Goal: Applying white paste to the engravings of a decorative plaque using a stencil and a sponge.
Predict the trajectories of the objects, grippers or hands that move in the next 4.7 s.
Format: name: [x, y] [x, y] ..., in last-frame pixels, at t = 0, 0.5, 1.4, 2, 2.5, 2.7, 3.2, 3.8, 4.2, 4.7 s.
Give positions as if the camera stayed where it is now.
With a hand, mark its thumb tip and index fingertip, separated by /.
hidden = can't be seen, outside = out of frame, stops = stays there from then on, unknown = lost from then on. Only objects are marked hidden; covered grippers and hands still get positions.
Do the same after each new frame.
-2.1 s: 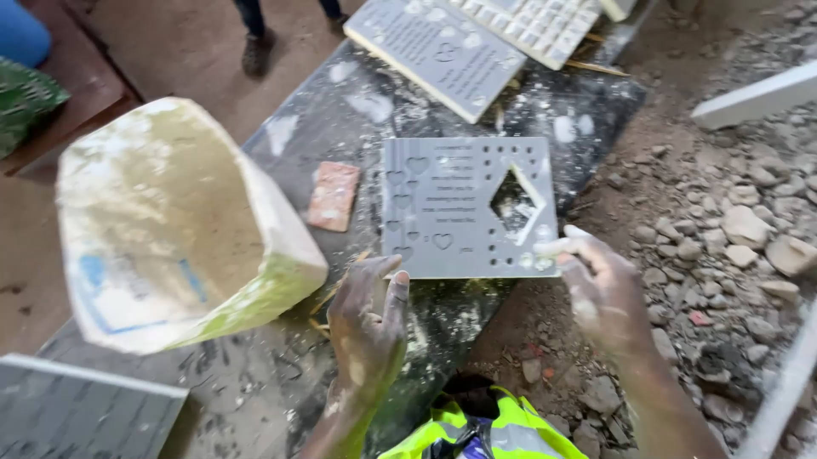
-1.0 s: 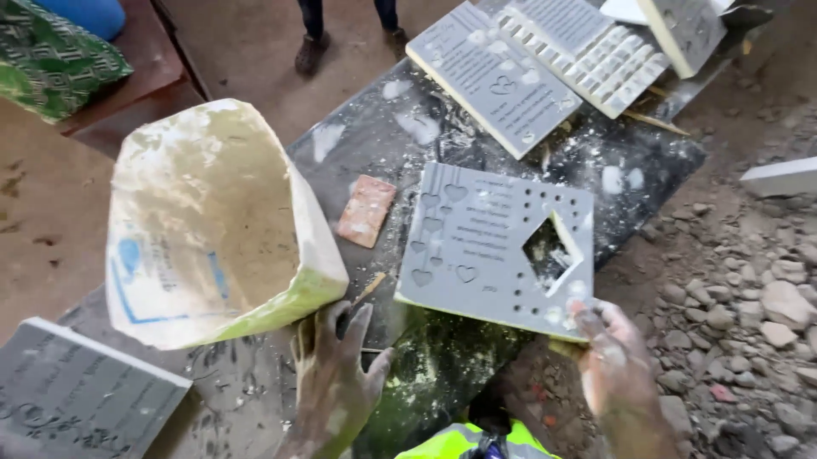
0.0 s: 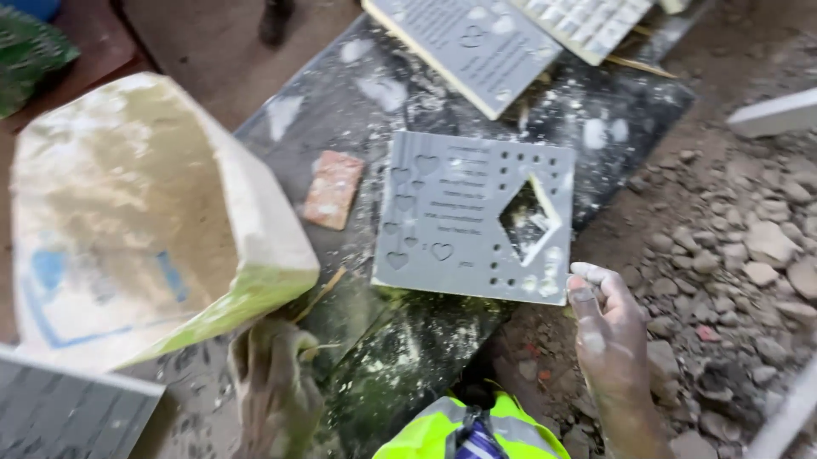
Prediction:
thin wooden pick: [322, 347] [557, 294] [585, 239] [582, 241] [580, 244] [578, 244] [582, 242] [615, 249] [624, 264] [592, 258]
left hand: [297, 374]/[311, 350] [537, 312]/[539, 302] [545, 271]/[538, 255] [544, 282]/[536, 256] [546, 268]/[541, 252] [546, 268]/[540, 253] [545, 267]/[540, 253] [543, 263]/[540, 244] [558, 248]/[555, 252] [548, 272]/[545, 253]
right hand: [574, 279]/[571, 270] [527, 315]/[538, 302] [572, 257]/[572, 242] [578, 264]/[578, 246] [567, 263]/[567, 256] [572, 262]/[575, 255] [570, 261]/[574, 253] [611, 266]/[605, 254] [608, 284]/[608, 278] [572, 277]/[580, 268]

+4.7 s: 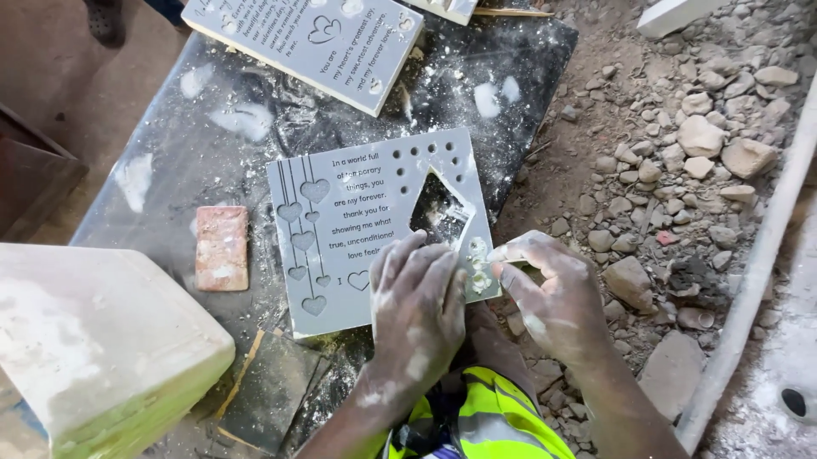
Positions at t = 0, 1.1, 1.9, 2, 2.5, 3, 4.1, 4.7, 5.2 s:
thin wooden pick: [493, 260] [490, 269] [489, 265] [491, 261] [490, 270] [490, 261] [496, 288] [490, 284] [489, 287]
left hand: [465, 273]/[457, 254] [463, 277]/[456, 262] [465, 278]/[458, 262] [465, 279]/[457, 263] [467, 279]/[459, 266] [465, 279]/[458, 267] [454, 289]/[450, 276] [462, 306]/[450, 277] [459, 306]/[449, 279]
right hand: [493, 268]/[500, 255] [493, 279]/[491, 266] [490, 277]/[490, 264] [494, 274]/[495, 265] [487, 273]/[484, 263] [499, 270]/[498, 260] [501, 295]/[508, 286] [492, 295]/[489, 286] [492, 298]/[491, 286]

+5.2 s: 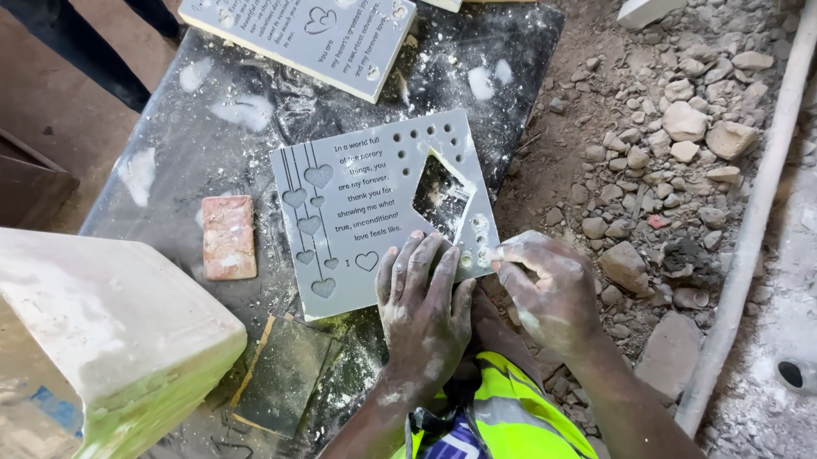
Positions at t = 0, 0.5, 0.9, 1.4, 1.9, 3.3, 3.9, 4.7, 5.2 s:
thin wooden pick: [494, 256] [497, 259] [494, 256] [498, 252] [500, 276] [482, 263] [478, 258] [477, 257] [476, 264]
left hand: [466, 275]/[455, 249] [469, 272]/[457, 247] [468, 272]/[457, 246] [470, 274]/[457, 247] [496, 294]/[483, 266] [444, 291]/[433, 272] [441, 285]/[435, 277] stops
right hand: [498, 267]/[495, 256] [506, 273]/[504, 261] [497, 266]/[497, 252] [501, 257]/[502, 250] [521, 294]/[513, 281] [480, 270]/[492, 262] [475, 263]/[482, 255] [479, 264]/[486, 256] [473, 268]/[478, 261]

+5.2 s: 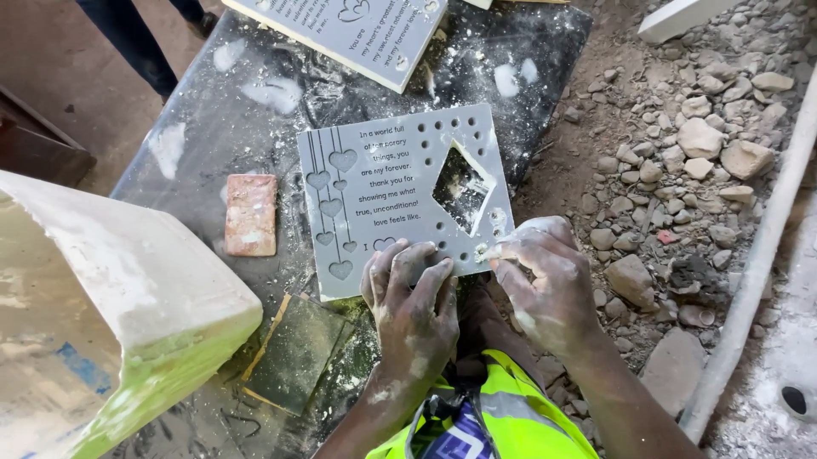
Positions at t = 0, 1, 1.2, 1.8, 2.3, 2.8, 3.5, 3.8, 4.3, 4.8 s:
thin wooden pick: [492, 255] [494, 252] [494, 248] [509, 255] [497, 251] [497, 252] [493, 254] [499, 248] [511, 221] [424, 186]
left hand: [454, 273]/[449, 267] [453, 273]/[450, 267] [465, 278]/[455, 262] [456, 224]/[457, 225] [444, 245]/[443, 240] [443, 245]/[441, 241] [443, 249]/[442, 244] [445, 251]/[443, 246] [511, 236]/[502, 223] [365, 270]/[306, 239]
right hand: [489, 259]/[494, 252] [496, 258]/[500, 251] [493, 255]/[502, 245] [519, 260]/[519, 249] [500, 256]/[508, 242] [503, 258]/[505, 249] [495, 255]/[497, 251] [506, 252]/[506, 244] [516, 226]/[512, 220] [434, 185]/[423, 195]

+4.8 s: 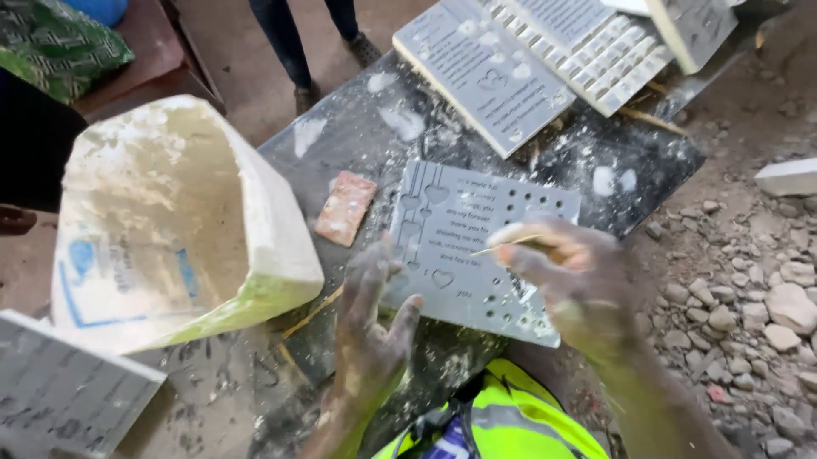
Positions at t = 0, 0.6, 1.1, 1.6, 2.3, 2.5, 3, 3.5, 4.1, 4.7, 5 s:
grey engraved plaque with diamond cutout: [483, 252] [459, 276] [443, 257] [455, 255] [455, 261] [455, 263] [474, 272] [480, 265] stops
thin wooden pick: [500, 246] [434, 283] [394, 305] [391, 298] [386, 286] [374, 289] [415, 362] [433, 353] stops
small lump of white paste: hidden hidden hidden hidden [495, 230] [566, 285] [592, 237] [427, 227] [423, 227] [417, 232] [411, 230]
left hand: [419, 293]/[387, 248] [403, 300]/[411, 315] [399, 293]/[400, 295] [405, 284]/[409, 286] [381, 296]/[383, 287] [377, 299]/[380, 287] [417, 368]/[422, 358] [415, 355]/[422, 335] [411, 357]/[420, 326] [418, 356]/[420, 327] [420, 357]/[421, 327]
right hand: [510, 249]/[496, 252] [165, 278]/[195, 297] [234, 292]/[245, 299] [183, 263]/[180, 275] [496, 235]/[508, 213] [542, 313]/[570, 281] [594, 254]/[594, 237] [431, 246]/[437, 220] [432, 245]/[434, 222] [420, 250]/[423, 229] [414, 249]/[416, 223]

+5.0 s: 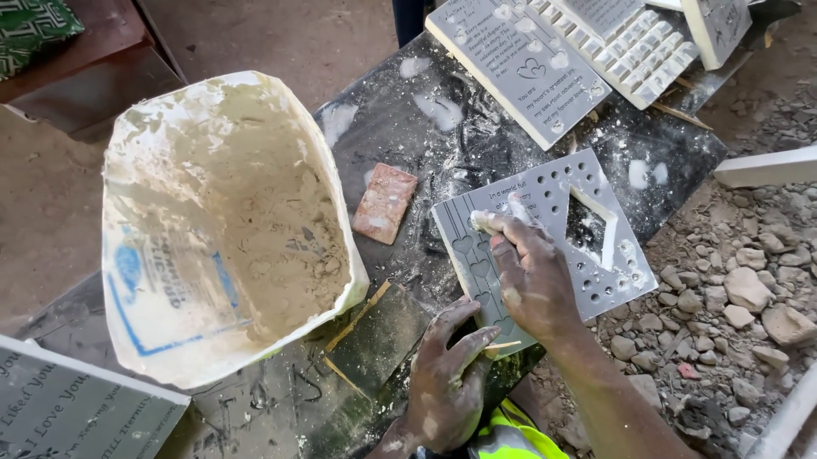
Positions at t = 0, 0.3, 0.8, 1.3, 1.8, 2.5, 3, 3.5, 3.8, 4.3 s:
thin wooden pick: [502, 346] [501, 346] [502, 345] [503, 345] [502, 344] [502, 343] [492, 338] [487, 333] stops
small lump of white paste: [481, 221] [475, 225] [479, 224] [493, 216] [502, 214] [495, 247] [490, 264] [488, 269] stops
left hand: [484, 354]/[492, 323] [487, 351]/[493, 324] [492, 346]/[496, 323] [486, 346]/[494, 322] [492, 347]/[495, 324] [489, 347]/[497, 324] [483, 339]/[485, 322] [479, 337]/[475, 324] [477, 337]/[477, 323] [477, 332]/[481, 320]
right hand: [494, 241]/[479, 214] [491, 248]/[481, 229] [495, 235]/[485, 219] [504, 237]/[500, 210] [524, 224]/[507, 206] [522, 263]/[497, 243] [514, 303]/[494, 261] [501, 339]/[495, 270] [497, 309]/[491, 264] [487, 319]/[485, 270]

